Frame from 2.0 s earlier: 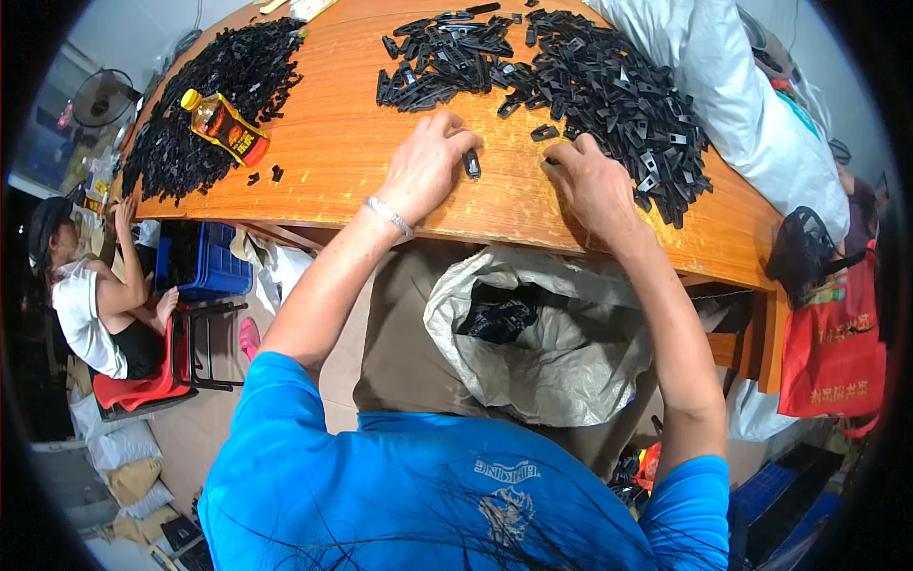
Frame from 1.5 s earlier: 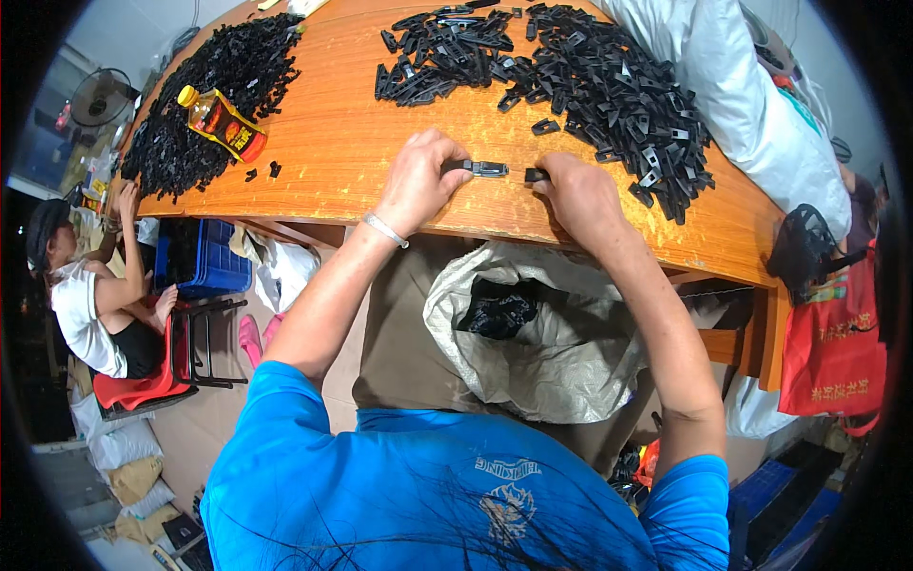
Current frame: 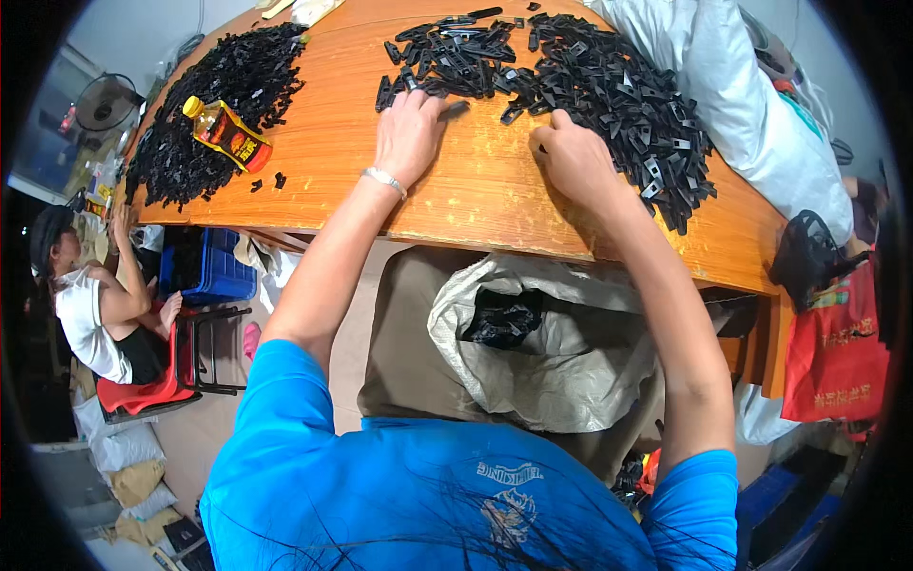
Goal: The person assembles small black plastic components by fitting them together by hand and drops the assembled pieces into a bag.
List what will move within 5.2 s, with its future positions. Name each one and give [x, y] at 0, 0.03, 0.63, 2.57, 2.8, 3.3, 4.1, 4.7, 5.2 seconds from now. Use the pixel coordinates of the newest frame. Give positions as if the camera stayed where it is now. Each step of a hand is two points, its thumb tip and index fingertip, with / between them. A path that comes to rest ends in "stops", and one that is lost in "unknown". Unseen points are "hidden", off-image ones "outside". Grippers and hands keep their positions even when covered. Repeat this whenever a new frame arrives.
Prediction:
long black plastic clip piece: [454, 110] [457, 116] [481, 173] hidden hidden hidden hidden hidden hidden
short black plastic clip piece: [542, 147] [541, 150] [509, 169] hidden hidden hidden hidden hidden hidden
long black plastic clip piece: hidden hidden hidden [501, 104] [500, 142] [493, 182] hidden hidden hidden
short black plastic clip piece: hidden hidden hidden [588, 204] [595, 217] [526, 182] hidden hidden hidden
long black plastic clip piece: hidden hidden hidden hidden hidden hidden [420, 102] [485, 169] [493, 182]
left hand: [442, 124]/[445, 109] [443, 127]/[445, 113] [472, 183]/[466, 168] [503, 117]/[483, 109] [502, 147]/[499, 125] [486, 194]/[485, 176] [419, 120]/[412, 103] [473, 177]/[474, 161] [481, 192]/[477, 179]
right hand: [547, 151]/[549, 153] [546, 155]/[547, 156] [513, 180]/[513, 164] [577, 217]/[582, 197] [593, 223]/[601, 210] [530, 192]/[532, 178] [544, 187]/[550, 169] [540, 168]/[540, 155] [531, 182]/[535, 172]

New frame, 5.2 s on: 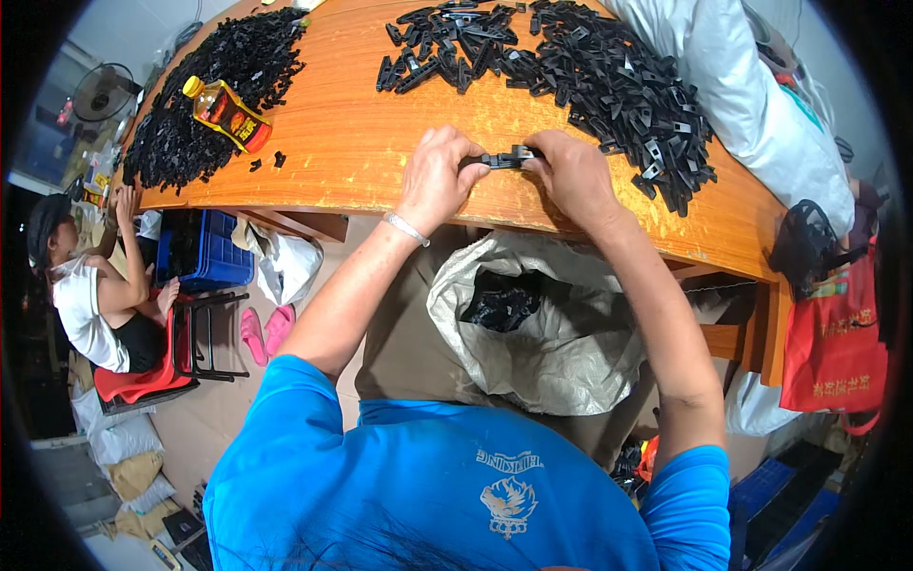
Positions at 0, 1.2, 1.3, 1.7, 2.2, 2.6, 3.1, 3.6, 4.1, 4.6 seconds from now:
long black plastic clip piece: hidden hidden hidden [507, 133] [501, 147] [493, 171] [506, 181] [517, 204] hidden hidden
short black plastic clip piece: hidden hidden [590, 146] [580, 165] [567, 179] [568, 181] [542, 182] [531, 207] hidden hidden
long black plastic clip piece: hidden hidden hidden [534, 131] [534, 131] [534, 131] [534, 131] [534, 131] [534, 126] [517, 150]
short black plastic clip piece: hidden hidden hidden hidden hidden hidden hidden hidden [628, 184] [611, 200]
long black plastic clip piece: hidden hidden [492, 65] [540, 104] stops
left hand: [481, 170]/[478, 157] [469, 98]/[476, 72] [481, 108]/[487, 82] [497, 135]/[510, 115] [496, 168]/[489, 155] [488, 162]/[500, 153] [499, 191]/[496, 172] [505, 212]/[506, 198] [548, 140]/[526, 126] [505, 145]/[506, 137]
right hand: [532, 161]/[535, 151] [605, 152]/[600, 142] [599, 153]/[595, 145] [572, 170]/[575, 151] [574, 192]/[575, 178] [575, 192]/[575, 178] [542, 193]/[545, 175] [529, 221]/[541, 208] [631, 191]/[632, 180] [621, 205]/[620, 197]

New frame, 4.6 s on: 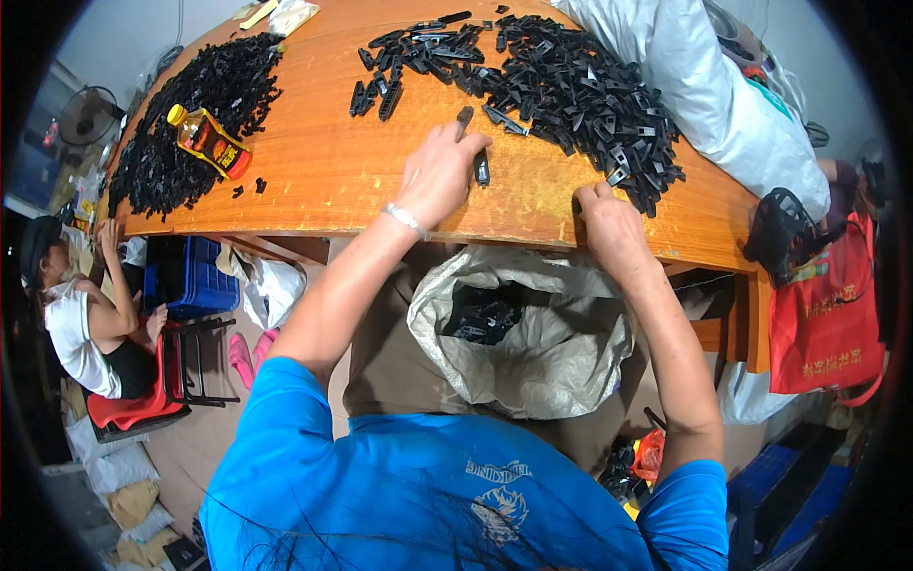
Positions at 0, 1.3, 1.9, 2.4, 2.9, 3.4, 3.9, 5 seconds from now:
long black plastic clip piece: [464, 121] [455, 121] [504, 195] [493, 194] [491, 187] hidden hidden hidden
short black plastic clip piece: hidden [559, 141] [549, 172] [541, 193] [507, 187] hidden hidden hidden
long black plastic clip piece: [505, 121] [505, 121] [505, 121] [505, 121] [505, 121] [515, 127] [509, 140] [501, 184]
short black plastic clip piece: hidden hidden hidden hidden hidden hidden [547, 157] [512, 186]
left hand: [472, 163]/[472, 155] [446, 147]/[461, 124] [490, 199]/[497, 186] [480, 201]/[477, 186] [487, 200]/[482, 186] [495, 155]/[506, 132] [500, 148]/[507, 135] [484, 187]/[481, 179]
right hand: [588, 211]/[587, 203] [556, 155]/[558, 142] [537, 190]/[555, 174] [534, 207]/[552, 193] [507, 197]/[515, 184] [541, 180]/[548, 165] [563, 163]/[559, 157] [512, 198]/[514, 183]

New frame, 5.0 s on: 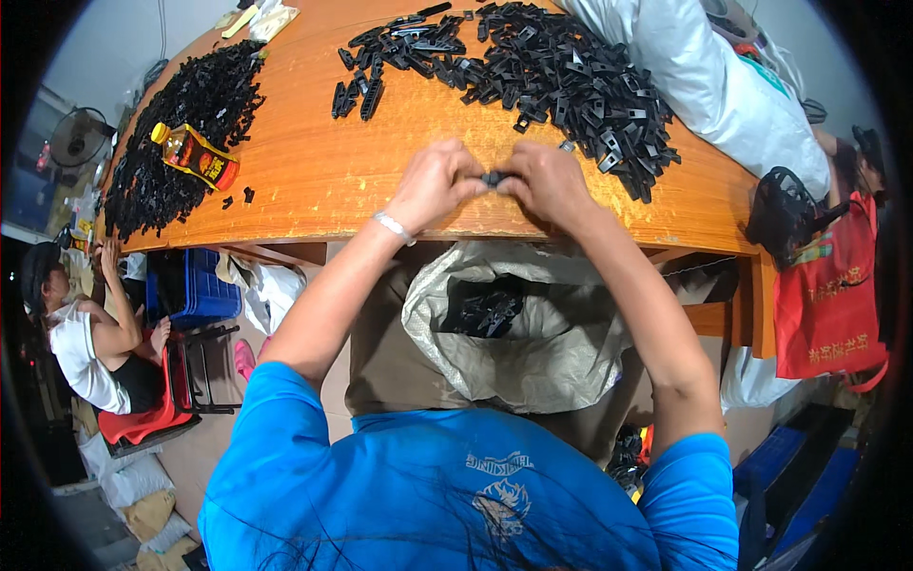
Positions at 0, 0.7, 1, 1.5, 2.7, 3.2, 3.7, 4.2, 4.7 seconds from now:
long black plastic clip piece: hidden [374, 95] [405, 116] [408, 125] [478, 244] hidden hidden hidden hidden
short black plastic clip piece: hidden [555, 152] [540, 180] [551, 190] [500, 243] hidden hidden hidden hidden
bunch of short black plastic pieces: hidden hidden hidden [474, 78] [474, 78] [486, 82] [487, 119] stops
bunch of long black plastic pieces: [411, 43] [411, 43] [411, 43] [411, 43] [411, 43] [411, 43] [411, 43] [425, 43] [427, 84]
left hand: [472, 182]/[468, 174] [383, 110]/[373, 99] [391, 119]/[383, 116] [404, 132]/[392, 129] [467, 192]/[472, 175] [490, 66]/[479, 58] [480, 96]/[476, 78] [456, 12]/outside [456, 54]/[451, 42]
right hand: [502, 191]/[502, 175] [565, 156]/[560, 148] [533, 188]/[538, 172] [553, 198]/[561, 188] [502, 251]/[508, 234] [510, 294]/[505, 273] [519, 296]/[513, 279] [579, 318]/[577, 305] [567, 309]/[565, 297]

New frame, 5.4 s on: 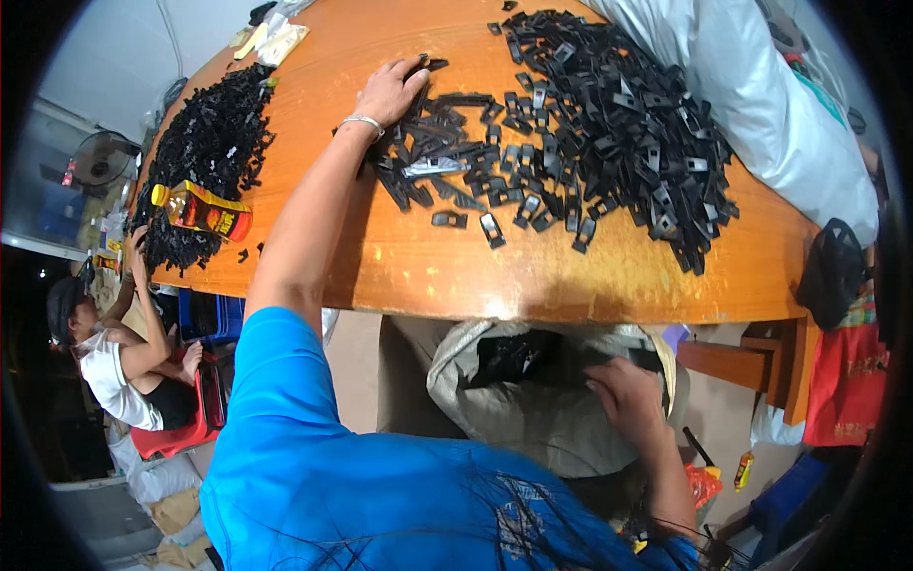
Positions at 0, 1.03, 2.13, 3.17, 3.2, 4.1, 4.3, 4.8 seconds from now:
long black plastic clip piece: hidden [480, 206] [478, 282] hidden hidden hidden hidden hidden
short black plastic clip piece: hidden [501, 223] [516, 280] hidden hidden hidden hidden hidden
long black plastic clip piece: hidden [375, 211] [375, 211] [390, 220] [390, 222] [450, 287] [447, 287] [478, 356]
short black plastic clip piece: hidden hidden [469, 239] [463, 244] [465, 240] [491, 264] [489, 263] [505, 335]
left hand: [425, 75]/[416, 59] [460, 207]/[463, 193] [469, 296]/[463, 277] [392, 213]/[386, 204] [393, 214]/[385, 207] [454, 285]/[444, 266] [450, 285]/[442, 267] [451, 294]/[448, 275]
right hand: [594, 385]/[593, 374] [507, 233]/[520, 225] [524, 291]/[526, 271] [476, 245]/[469, 236] [478, 242]/[474, 234] [499, 276]/[497, 255] [499, 272]/[494, 253] [519, 338]/[521, 323]

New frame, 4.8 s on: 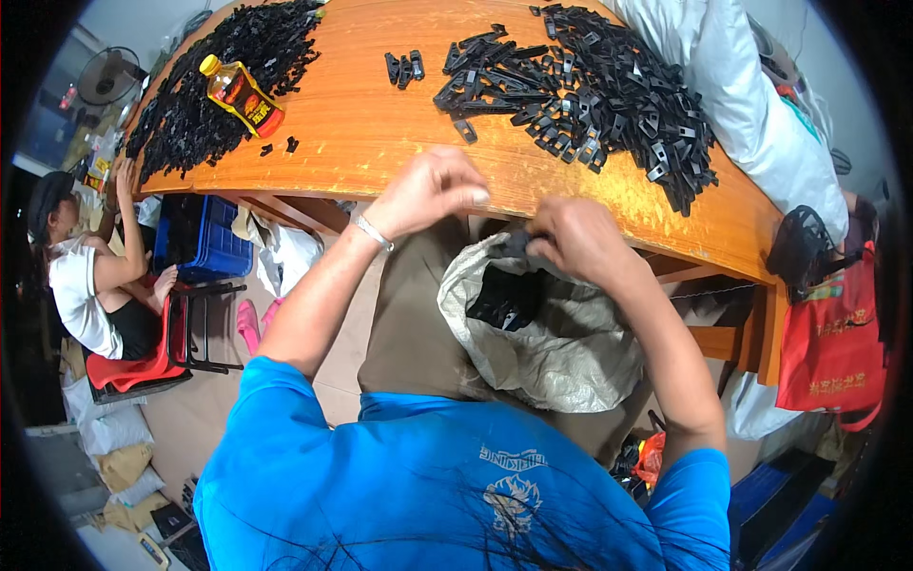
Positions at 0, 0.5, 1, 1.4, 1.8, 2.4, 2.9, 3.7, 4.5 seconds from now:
long black plastic clip piece: hidden [479, 103] [509, 125] [520, 155] [515, 172] [505, 169] hidden hidden hidden
short black plastic clip piece: [465, 130] [472, 127] [540, 164] [547, 176] [558, 180] [522, 169] hidden hidden hidden
long black plastic clip piece: hidden hidden hidden hidden hidden hidden hidden [452, 76] [470, 153]
short black plastic clip piece: hidden hidden hidden hidden hidden hidden hidden [501, 129] [524, 155]
left hand: [483, 195]/[482, 179] [470, 105]/[470, 97] [485, 133]/[481, 124] [508, 167]/[517, 153] [498, 170]/[509, 156] [497, 178]/[492, 163] [459, 130]/[454, 112] [458, 86]/[447, 75] [470, 161]/[466, 144]
right hand: [536, 246]/[539, 234] [465, 137]/[474, 123] [532, 170]/[542, 158] [560, 182]/[557, 177] [556, 189]/[562, 176] [521, 179]/[524, 167] [526, 254]/[533, 241] [501, 140]/[509, 131] [517, 166]/[525, 151]

